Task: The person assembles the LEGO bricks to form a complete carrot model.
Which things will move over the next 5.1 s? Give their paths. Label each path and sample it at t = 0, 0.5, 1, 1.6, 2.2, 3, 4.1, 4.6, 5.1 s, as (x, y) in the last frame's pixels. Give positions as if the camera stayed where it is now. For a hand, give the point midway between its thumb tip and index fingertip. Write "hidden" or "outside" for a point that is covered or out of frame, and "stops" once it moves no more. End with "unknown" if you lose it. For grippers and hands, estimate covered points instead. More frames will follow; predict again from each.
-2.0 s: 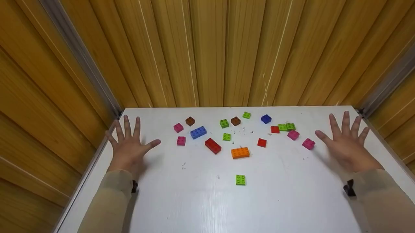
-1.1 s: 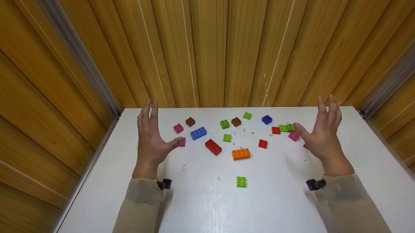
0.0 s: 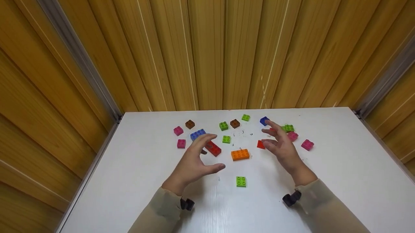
orange 2x4 LEGO brick: (240, 155) (240, 155) (240, 155) (240, 155) (241, 154) (245, 149) (245, 164) (242, 173) (241, 175)
left hand: (226, 153) (235, 161) (237, 171) (244, 181) (243, 183) (243, 184) (242, 182) stops
right hand: (268, 134) (262, 136) (253, 146) (249, 156) (251, 157) (257, 152) (257, 166) (254, 176) (252, 178)

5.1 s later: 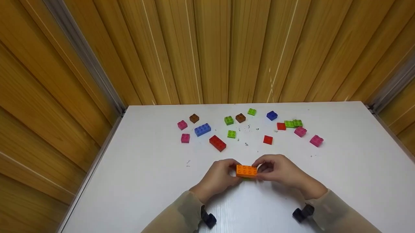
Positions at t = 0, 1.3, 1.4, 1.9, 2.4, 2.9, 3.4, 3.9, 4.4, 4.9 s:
left hand: (247, 177) (248, 179) (248, 179) (247, 180) (248, 180) (247, 179) (248, 181) (245, 175) (244, 172) (243, 168)

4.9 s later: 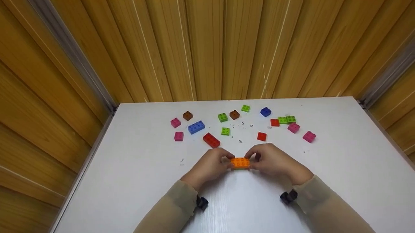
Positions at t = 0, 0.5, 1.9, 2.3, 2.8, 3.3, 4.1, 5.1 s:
red 2x4 LEGO brick: (211, 140) (211, 141) (215, 144) (218, 145) (224, 148) (229, 154) (229, 158) (229, 158)
left hand: (237, 165) (226, 145) (218, 147) (221, 148) (227, 151) (231, 156) (236, 162) (239, 161)

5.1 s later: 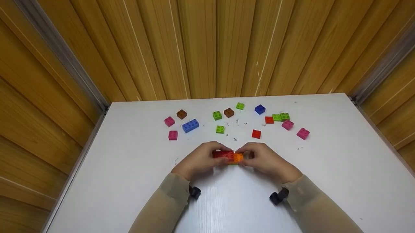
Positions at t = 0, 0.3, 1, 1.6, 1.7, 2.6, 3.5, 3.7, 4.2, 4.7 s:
light blue 2x4 LEGO brick: (191, 126) (191, 126) (191, 126) (191, 126) (191, 126) (191, 126) (198, 118) (203, 118) (216, 119) (230, 126)
right hand: (240, 160) (240, 160) (241, 159) (227, 129) (222, 125) (198, 121) (207, 119) (212, 120) (225, 121) (240, 128)

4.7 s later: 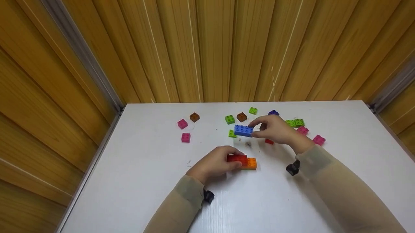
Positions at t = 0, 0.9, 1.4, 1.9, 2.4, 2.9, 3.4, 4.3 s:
light blue 2x4 LEGO brick: (244, 131) (260, 150) (259, 157) stops
right hand: (253, 133) (269, 152) (270, 160) (264, 161) (258, 160) stops

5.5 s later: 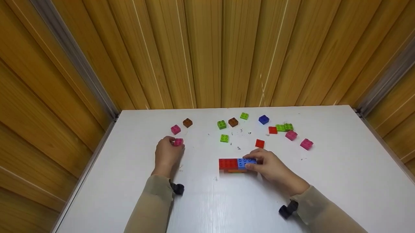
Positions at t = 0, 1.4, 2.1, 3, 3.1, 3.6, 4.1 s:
pink 2x2 LEGO brick: (178, 142) (187, 139) (203, 143) (220, 156) (221, 158) stops
left hand: (182, 145) (192, 141) (208, 146) (225, 160) (226, 161) stops

